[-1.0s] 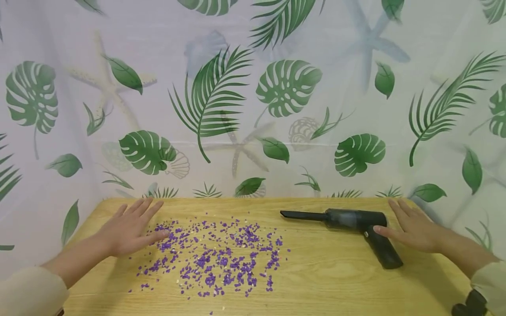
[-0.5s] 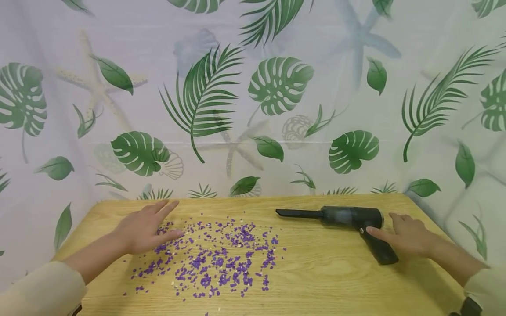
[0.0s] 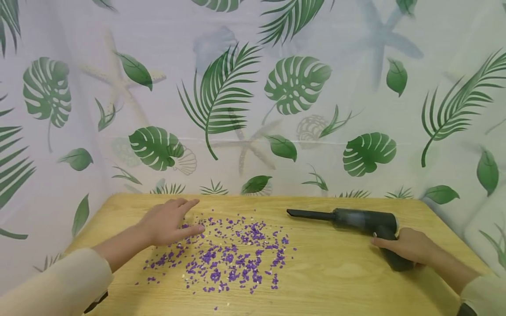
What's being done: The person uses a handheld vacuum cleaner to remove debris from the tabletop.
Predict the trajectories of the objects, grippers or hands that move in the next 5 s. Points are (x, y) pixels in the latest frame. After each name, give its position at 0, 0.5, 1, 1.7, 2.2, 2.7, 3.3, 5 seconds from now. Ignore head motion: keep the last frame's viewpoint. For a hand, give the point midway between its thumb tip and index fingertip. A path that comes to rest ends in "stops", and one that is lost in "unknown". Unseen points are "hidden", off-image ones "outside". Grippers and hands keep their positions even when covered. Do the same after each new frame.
black handheld vacuum cleaner: (364, 221) (364, 221) (357, 214) (326, 213) (308, 208) (306, 205) (326, 195) (357, 204)
left hand: (213, 208) (230, 211) (246, 205) (266, 206) (264, 214) (263, 214) (277, 207) (297, 219)
right hand: (381, 239) (378, 237) (371, 232) (345, 230) (327, 224) (325, 220) (336, 211) (365, 220)

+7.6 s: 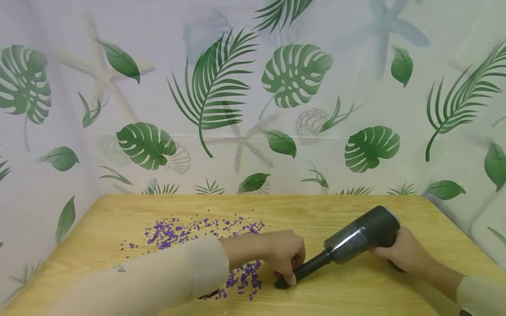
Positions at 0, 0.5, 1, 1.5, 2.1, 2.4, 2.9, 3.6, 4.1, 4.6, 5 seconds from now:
black handheld vacuum cleaner: (361, 235) (355, 201) (323, 191) (330, 193) (328, 197) (325, 198) (338, 202) (344, 208) (321, 204) (320, 197) (324, 191)
left hand: (297, 265) (295, 213) (272, 201) (275, 212) (274, 218) (271, 220) (282, 225) (287, 234) (268, 231) (268, 215) (272, 204)
right hand: (370, 236) (367, 215) (336, 204) (342, 206) (342, 208) (338, 208) (349, 211) (355, 217) (335, 211) (334, 206) (338, 202)

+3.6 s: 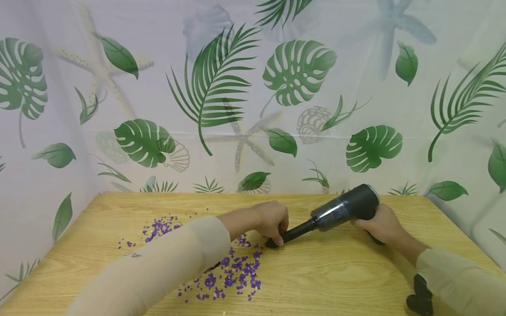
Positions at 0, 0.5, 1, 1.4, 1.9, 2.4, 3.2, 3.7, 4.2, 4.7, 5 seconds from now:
black handheld vacuum cleaner: (345, 208) (322, 203) (321, 197) (325, 191) (303, 189) (304, 192) (315, 197) (337, 215) (335, 217) (333, 219) (330, 223)
left hand: (287, 234) (268, 231) (268, 214) (272, 203) (255, 205) (255, 211) (263, 214) (276, 231) (277, 236) (274, 244) (273, 250)
right hand: (356, 217) (336, 211) (335, 206) (339, 202) (320, 200) (319, 203) (328, 214) (348, 232) (349, 234) (348, 236) (348, 239)

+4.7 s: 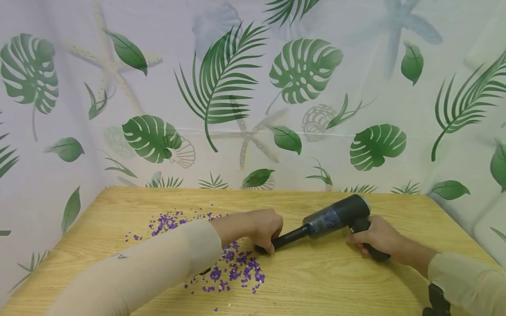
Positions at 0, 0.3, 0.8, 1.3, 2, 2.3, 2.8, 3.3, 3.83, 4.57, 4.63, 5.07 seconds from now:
black handheld vacuum cleaner: (336, 217) (334, 220) (331, 228) (334, 209) (310, 191) (300, 188) (305, 189) (307, 195) (312, 204) (312, 208) (311, 202) (302, 214)
left hand: (278, 240) (276, 246) (275, 265) (272, 227) (254, 201) (246, 204) (250, 212) (252, 224) (255, 240) (254, 245) (253, 237) (246, 252)
right hand: (351, 233) (350, 236) (350, 242) (347, 228) (321, 201) (314, 196) (322, 197) (327, 202) (332, 210) (332, 213) (331, 210) (323, 218)

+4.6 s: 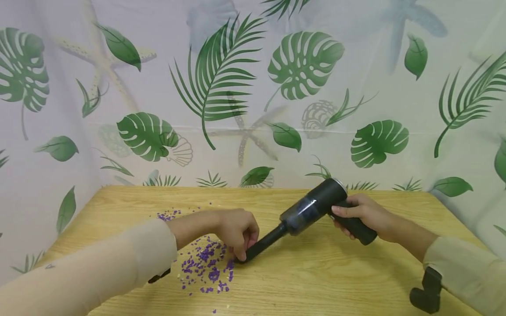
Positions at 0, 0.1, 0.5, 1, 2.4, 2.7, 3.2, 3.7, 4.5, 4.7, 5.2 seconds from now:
black handheld vacuum cleaner: (312, 207) (311, 201) (302, 213) (307, 182) (276, 205) (279, 214) (336, 212) (307, 212) (293, 200) (290, 206) (278, 221)
left hand: (253, 245) (252, 236) (245, 252) (248, 203) (224, 242) (225, 258) (273, 253) unknown
right hand: (333, 211) (331, 209) (324, 217) (321, 194) (299, 210) (303, 215) (353, 214) (328, 212) (314, 205) (313, 210) (304, 222)

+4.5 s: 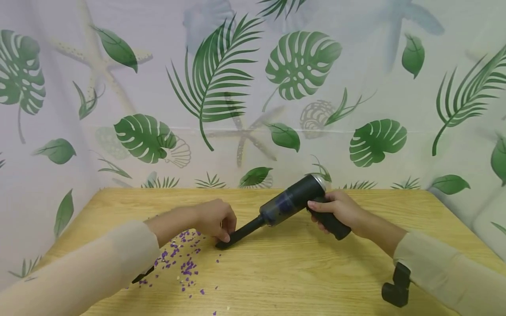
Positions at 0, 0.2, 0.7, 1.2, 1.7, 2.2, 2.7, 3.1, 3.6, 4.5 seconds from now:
black handheld vacuum cleaner: (292, 200) (289, 207) (277, 221) (299, 229) (295, 195) (278, 183) (275, 187) (270, 192) (263, 196) (240, 195)
left hand: (239, 231) (236, 244) (223, 266) (247, 285) (242, 215) (232, 196) (227, 203) (223, 209) (214, 213) (195, 207)
right hand: (313, 205) (312, 211) (303, 223) (324, 224) (313, 200) (295, 191) (294, 194) (291, 198) (283, 203) (259, 202)

